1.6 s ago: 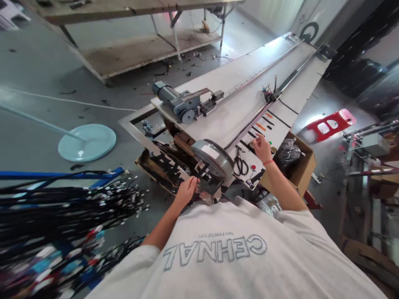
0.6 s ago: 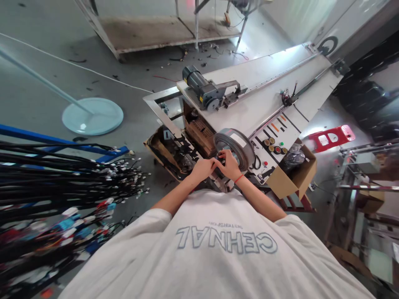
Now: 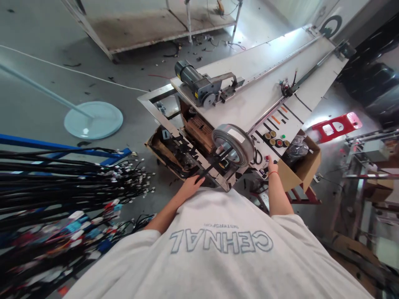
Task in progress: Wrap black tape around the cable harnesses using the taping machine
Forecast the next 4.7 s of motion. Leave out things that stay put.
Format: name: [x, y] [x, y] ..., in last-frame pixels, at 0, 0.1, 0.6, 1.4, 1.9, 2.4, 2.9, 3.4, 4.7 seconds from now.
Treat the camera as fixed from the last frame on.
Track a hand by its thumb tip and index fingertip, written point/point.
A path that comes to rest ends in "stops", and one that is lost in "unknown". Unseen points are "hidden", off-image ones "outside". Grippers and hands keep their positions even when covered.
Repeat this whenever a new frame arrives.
left hand: [205, 179]/[203, 184] [203, 177]/[201, 183] [205, 176]/[202, 180] [207, 173]/[206, 175] [200, 179]/[199, 182] [209, 170]/[208, 173] [209, 172]/[209, 174] [213, 176]/[211, 179] [210, 171]/[209, 174]

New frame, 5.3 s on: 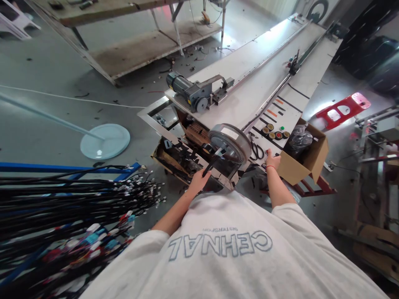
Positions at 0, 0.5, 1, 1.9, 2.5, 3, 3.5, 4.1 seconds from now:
left hand: [210, 171]/[211, 174] [214, 167]/[214, 171] [202, 178]/[203, 182] [201, 192]/[198, 197] [205, 190]/[202, 197] [201, 190]/[198, 198] unknown
right hand: [269, 149]/[275, 155] [269, 149]/[275, 155] [269, 149]/[276, 155] [250, 133]/[250, 134] [262, 115]/[262, 110] [266, 108]/[265, 106] [253, 115]/[251, 116] [264, 152]/[278, 154]

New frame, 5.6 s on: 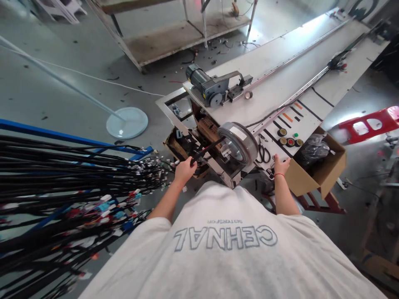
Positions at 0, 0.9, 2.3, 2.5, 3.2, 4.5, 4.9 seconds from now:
black cable harness: [259, 124] [271, 125] [264, 126] [265, 126] [260, 128] stops
left hand: [197, 163]/[196, 164] [222, 156]/[223, 152] [236, 165]/[232, 167] [232, 160]/[231, 166] [231, 164]/[233, 165] [216, 156]/[217, 160] [219, 164]/[220, 168]
right hand: [275, 156]/[288, 159] [238, 123]/[246, 132] unknown

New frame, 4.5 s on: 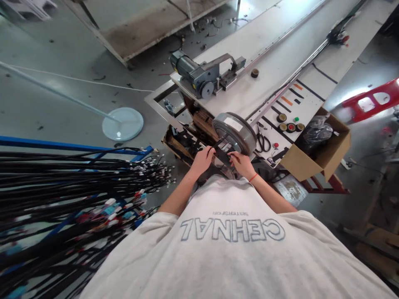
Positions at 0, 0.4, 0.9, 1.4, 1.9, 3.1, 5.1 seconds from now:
black cable harness: [257, 115] [259, 117] [259, 117] [261, 116] [256, 122] [255, 120] [266, 111]
left hand: [214, 149]/[216, 154] [218, 157]/[219, 161] [218, 158]/[219, 158] [215, 158]/[216, 159] [231, 156]/[233, 162] [217, 154]/[214, 163] [227, 147]/[219, 154]
right hand: [232, 157]/[227, 156] [232, 156]/[227, 156] [222, 147]/[218, 147] [270, 144]/[272, 139] [276, 144]/[288, 147] [274, 143]/[289, 147] [240, 112]/[240, 120]

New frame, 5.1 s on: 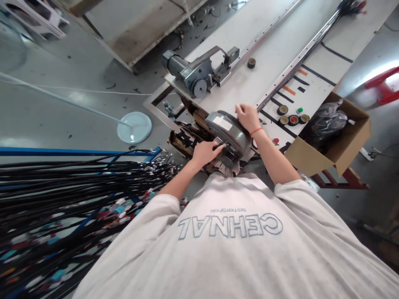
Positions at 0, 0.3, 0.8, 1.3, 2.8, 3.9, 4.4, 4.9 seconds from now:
black cable harness: [262, 103] [251, 111] [252, 109] [251, 108] [246, 106] stops
black scissors: hidden [258, 136] [254, 159] [231, 167] [260, 131] stops
left hand: [223, 146]/[215, 152] [214, 139]/[211, 141] [215, 139]/[213, 140] [214, 139]/[212, 134] [220, 145]/[223, 155] [226, 150]/[221, 151] [221, 146]/[213, 147] [205, 141]/[203, 146]
right hand: [234, 107]/[236, 115] [257, 145]/[260, 140] [245, 158]/[243, 162] [229, 154]/[227, 176] [242, 125]/[247, 136] [236, 167]/[232, 162] [224, 165]/[225, 164] [219, 148]/[223, 156]

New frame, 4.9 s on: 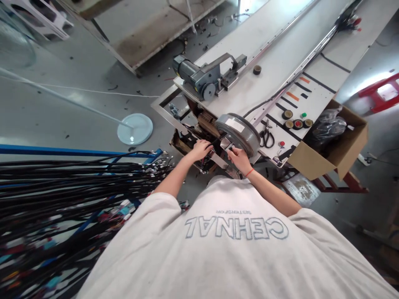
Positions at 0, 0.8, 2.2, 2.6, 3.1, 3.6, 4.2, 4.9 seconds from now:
black cable harness: [254, 109] [260, 113] [257, 111] [258, 111] [264, 111] [261, 115] stops
left hand: [213, 143]/[210, 148] [220, 161]/[217, 166] [205, 168]/[202, 175] [201, 175]/[198, 182] [204, 173]/[203, 181] [219, 162]/[219, 169] [218, 163]/[216, 171] [219, 161]/[219, 169]
right hand: [227, 150]/[230, 158] [225, 148]/[224, 147] [232, 153]/[234, 141] [225, 152]/[224, 138] [255, 140]/[259, 128] [282, 140]/[297, 144] [278, 142]/[295, 147] [284, 141]/[295, 145]

